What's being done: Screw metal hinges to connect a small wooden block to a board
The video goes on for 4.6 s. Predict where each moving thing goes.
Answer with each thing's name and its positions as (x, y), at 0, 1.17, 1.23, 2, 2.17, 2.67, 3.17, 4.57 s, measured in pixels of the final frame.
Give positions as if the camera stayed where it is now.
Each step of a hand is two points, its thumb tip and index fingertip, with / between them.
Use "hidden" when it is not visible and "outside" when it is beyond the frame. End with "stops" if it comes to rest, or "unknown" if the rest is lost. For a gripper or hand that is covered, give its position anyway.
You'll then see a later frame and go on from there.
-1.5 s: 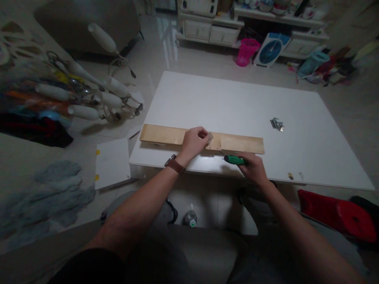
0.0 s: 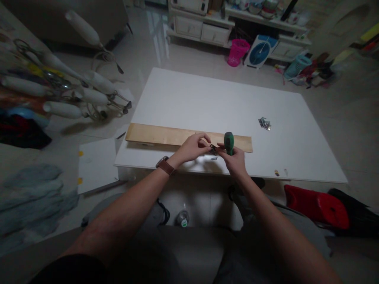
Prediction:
green-handled screwdriver: (229, 147) (241, 143) (241, 143) (223, 144) (227, 143) (246, 139) (226, 142) (228, 146)
small square wooden block: (203, 136) (204, 134) (203, 134) (195, 131) (193, 132) (187, 131) (190, 136) (211, 137)
silver metal hinge: (213, 148) (229, 145) (229, 144) (223, 146) (222, 146) (230, 145) stops
left hand: (211, 149)/(210, 146) (201, 137)/(202, 138) (200, 133)/(200, 136) (191, 122)/(191, 128) (191, 122)/(191, 127) (189, 129)/(195, 126) (187, 119)/(201, 124) (206, 134)/(202, 135)

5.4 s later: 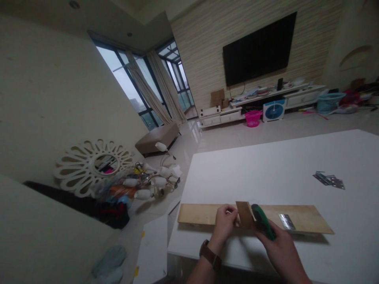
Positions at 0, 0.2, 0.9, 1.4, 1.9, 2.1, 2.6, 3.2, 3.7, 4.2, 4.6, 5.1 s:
green-handled screwdriver: (265, 224) (264, 225) (278, 217) (279, 217) (281, 216) (281, 215) (281, 215) (284, 213) (285, 212) (278, 213) (272, 214) (272, 210)
small square wooden block: (245, 215) (245, 216) (254, 207) (255, 207) (256, 206) (256, 205) (256, 205) (258, 204) (258, 203) (253, 207) (248, 211) (243, 211)
left hand: (240, 209)/(237, 214) (240, 209)/(236, 214) (242, 208)/(235, 211) (250, 220)/(246, 219) (259, 232)/(254, 228) (259, 233)/(254, 228) (258, 236)/(251, 231) (273, 278)/(269, 272) outside (251, 220)/(250, 219) (253, 222)/(240, 197) (248, 222)/(239, 200)
right hand: (255, 227)/(251, 220) (254, 226)/(251, 220) (263, 215)/(265, 218) (263, 215)/(265, 217) (263, 214)/(268, 217) (263, 213)/(268, 216) (263, 213)/(268, 216) (265, 211)/(271, 215) (266, 210)/(272, 214) unknown

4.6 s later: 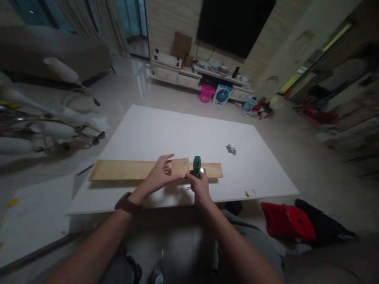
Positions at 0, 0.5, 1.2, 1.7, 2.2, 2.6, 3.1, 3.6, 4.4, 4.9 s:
green-handled screwdriver: (197, 170) (198, 167) (211, 164) (211, 164) (207, 167) (200, 173) (200, 172) (207, 170) (213, 168) (211, 165)
small square wooden block: (180, 167) (175, 168) (164, 168) (165, 168) (163, 169) (164, 169) (164, 169) (161, 169) stops
left hand: (182, 175)/(176, 157) (177, 176)/(174, 160) (164, 173)/(165, 161) (165, 174)/(165, 162) (164, 177)/(167, 162) (166, 176)/(167, 161) (166, 175)/(169, 161) (176, 177)/(179, 174) (189, 185)/(188, 190) (189, 184)/(189, 185)
right hand: (186, 173)/(189, 174) (192, 168)/(190, 173) (206, 161)/(204, 164) (204, 162)/(204, 163) (199, 166)/(201, 169) (195, 173)/(197, 175) (195, 173)/(198, 175) (199, 168)/(204, 172) (204, 165)/(208, 167) (203, 165)/(206, 163)

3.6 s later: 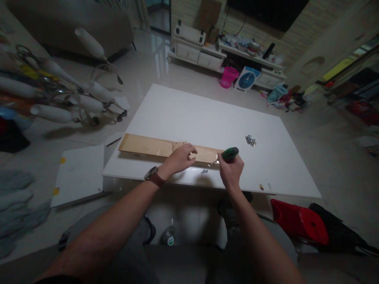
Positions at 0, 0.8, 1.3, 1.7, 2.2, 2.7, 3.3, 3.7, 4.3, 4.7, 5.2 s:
green-handled screwdriver: (226, 155) (235, 154) (233, 151) (236, 151) (230, 148) (223, 145) (249, 149) (272, 155) (273, 154) (247, 148) (220, 141)
small square wooden block: (179, 148) (179, 148) (179, 148) (182, 150) (180, 163) (177, 165) (159, 145) stops
silver metal hinge: (218, 158) (218, 158) (218, 158) (218, 158) (218, 158) (218, 158) (218, 158) (218, 159) (213, 155) (184, 154) (183, 157)
small metal screw: (209, 166) (204, 165) (204, 163) (203, 159) (196, 158) (191, 154) (213, 150) (232, 152) (232, 151) (210, 150) (188, 150)
left hand: (193, 158)/(197, 156) (205, 168)/(204, 173) (205, 167)/(204, 168) (186, 159)/(187, 145) (179, 170)/(184, 157) (177, 172)/(180, 156) (170, 151)/(169, 138) (213, 167)/(221, 161) (216, 156)/(217, 157) (185, 153)/(183, 149) (180, 162)/(183, 160)
right hand: (219, 153)/(222, 158) (226, 149)/(228, 153) (225, 149)/(227, 148) (231, 146)/(233, 147) (225, 144)/(227, 144) (216, 141)/(220, 142) (245, 143)/(246, 145) (269, 148)/(270, 152) (270, 147)/(269, 150) (241, 141)/(242, 144) (213, 136)/(216, 139)

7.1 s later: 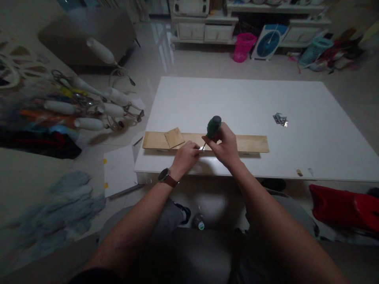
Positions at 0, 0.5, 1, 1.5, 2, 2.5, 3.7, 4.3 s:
left hand: (197, 153)/(202, 154) (197, 153)/(202, 154) (198, 152)/(201, 150) (205, 144)/(207, 146) (205, 146)/(207, 147) (205, 144)/(206, 145) (206, 145)/(208, 142) (206, 143)/(206, 138)
right hand: (203, 137)/(210, 135) (207, 139)/(207, 131) (201, 138)/(206, 137) (203, 142)/(204, 135) (205, 139)/(204, 133) (207, 141)/(205, 129) (204, 139)/(208, 131) (208, 141)/(207, 128)

